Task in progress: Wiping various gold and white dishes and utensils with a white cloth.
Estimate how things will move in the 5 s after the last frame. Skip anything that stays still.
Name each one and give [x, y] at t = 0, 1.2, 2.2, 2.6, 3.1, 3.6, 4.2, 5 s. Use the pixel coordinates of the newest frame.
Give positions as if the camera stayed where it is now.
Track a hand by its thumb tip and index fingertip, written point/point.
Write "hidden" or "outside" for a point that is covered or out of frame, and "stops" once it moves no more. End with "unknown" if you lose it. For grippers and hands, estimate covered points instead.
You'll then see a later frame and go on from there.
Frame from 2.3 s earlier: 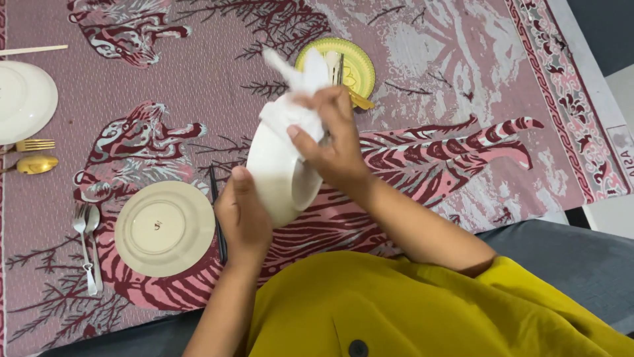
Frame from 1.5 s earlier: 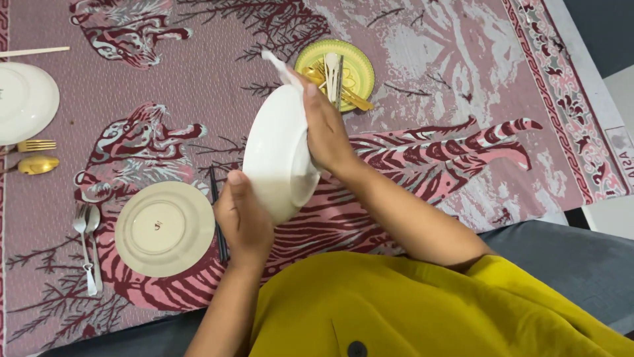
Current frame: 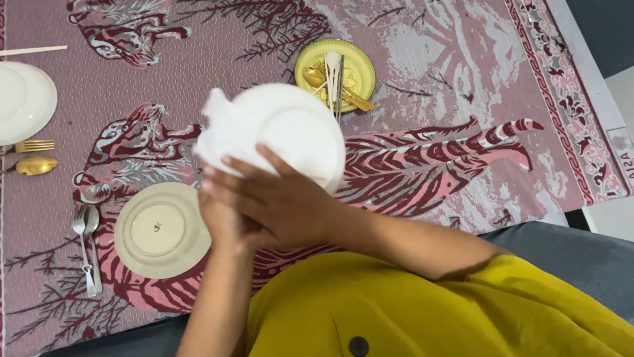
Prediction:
white bowl: [287, 139] [296, 153] [464, 171] [471, 166] [475, 158] [489, 165] stops
white cloth: [224, 134] [220, 159] [493, 170] [502, 158] [513, 143] [512, 109] [430, 150] [442, 104]
pair of metal chopsticks: [339, 87] [339, 87] [339, 87] [339, 87] [339, 87] [339, 87] [351, 76] [394, 95]
left hand: [207, 165]/[227, 149] [220, 190]/[239, 169] [435, 181]/[423, 180] [435, 182]/[426, 179] [430, 172]/[421, 180] [424, 154]/[417, 154] [361, 100]/[349, 97] [414, 141]/[415, 140]
right hand: [237, 240]/[214, 190] [247, 267]/[225, 207] [490, 145]/[481, 158] [494, 147]/[489, 148] [540, 129]/[542, 124] [521, 107]/[542, 94] [442, 133]/[435, 127] [488, 93]/[456, 79]

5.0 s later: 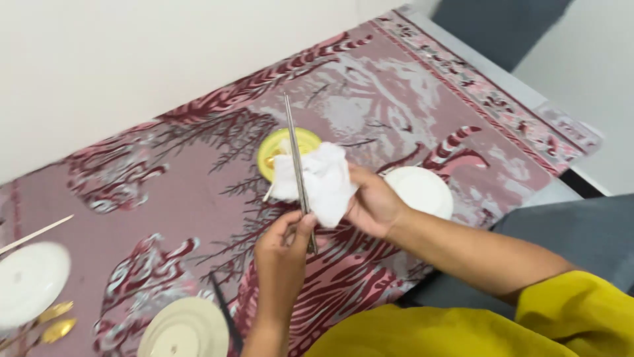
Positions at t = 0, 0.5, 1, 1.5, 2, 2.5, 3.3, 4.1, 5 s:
white cloth: [319, 180] [267, 224] [291, 168] [253, 301] [279, 172] [266, 225] [264, 223] [278, 188] [263, 217]
pair of metal chopsticks: [300, 176] [231, 229] [234, 255] [251, 253] [214, 257] [207, 263] [246, 258] [231, 257] [247, 260]
left hand: [310, 219]/[314, 216] [261, 276]/[263, 274] [255, 297]/[242, 303] [247, 299]/[252, 285] [240, 298]/[234, 292] [211, 299]/[220, 297] [253, 286]/[256, 289] [235, 301]/[239, 300] [251, 294]/[258, 296]
right hand: [345, 160]/[320, 158] [279, 217]/[265, 207] [307, 165]/[294, 154] [272, 294]/[258, 283] [300, 177]/[292, 168] [290, 212]/[280, 204] [284, 217]/[273, 208] [299, 188]/[289, 179] [283, 218]/[275, 213]

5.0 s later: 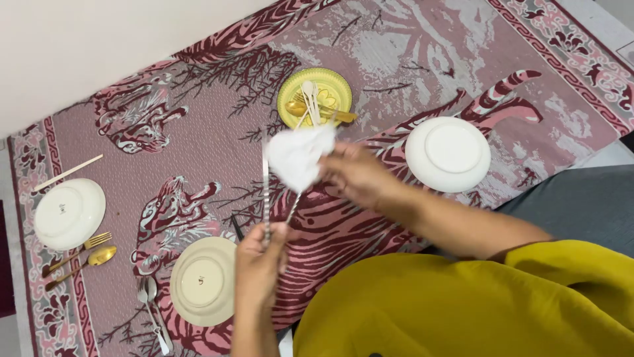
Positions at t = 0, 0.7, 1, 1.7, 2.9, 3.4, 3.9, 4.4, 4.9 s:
white cloth: [299, 156] [288, 182] [290, 193] [298, 175] [329, 118] [301, 165] [309, 132] [310, 150] [297, 198]
pair of metal chopsticks: [281, 196] [278, 181] [264, 182] [250, 208] [301, 183] [295, 198] [303, 184] [292, 180] [279, 188]
left hand: [281, 226]/[287, 229] [287, 219]/[293, 220] [242, 221]/[265, 226] [264, 217]/[263, 223] [292, 229]/[290, 219] [293, 230]/[294, 223] [297, 241]/[297, 234] [287, 232]/[284, 230] [278, 214]/[282, 208]
right hand: [320, 159]/[311, 153] [306, 188]/[295, 182] [302, 190]/[289, 192] [309, 174]/[306, 166] [337, 125]/[326, 110] [314, 172]/[299, 160] [323, 134]/[309, 125] [322, 157]/[308, 147] [301, 203]/[285, 200]

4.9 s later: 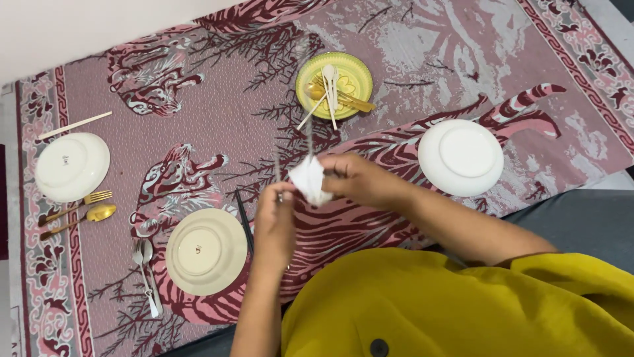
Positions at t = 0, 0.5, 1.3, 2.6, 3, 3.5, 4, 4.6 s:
white cloth: [310, 180] [306, 195] [322, 163] [323, 156] [301, 180] [316, 151] [350, 114] [367, 89]
pair of metal chopsticks: [293, 169] [258, 189] [323, 184] [319, 179] [311, 158] [316, 152] [312, 156] [309, 151]
left hand: [289, 194]/[293, 189] [251, 190]/[268, 199] [241, 225]/[234, 228] [257, 203]/[250, 201] [296, 209]/[305, 206] [285, 205]/[299, 207] [274, 200]/[287, 220] [268, 195]/[279, 217]
right hand: [315, 186]/[298, 181] [314, 210]/[303, 213] [328, 159]/[320, 161] [331, 152]/[323, 149] [308, 179]/[301, 178] [319, 152]/[309, 145] [352, 116]/[344, 109] [370, 94]/[362, 88]

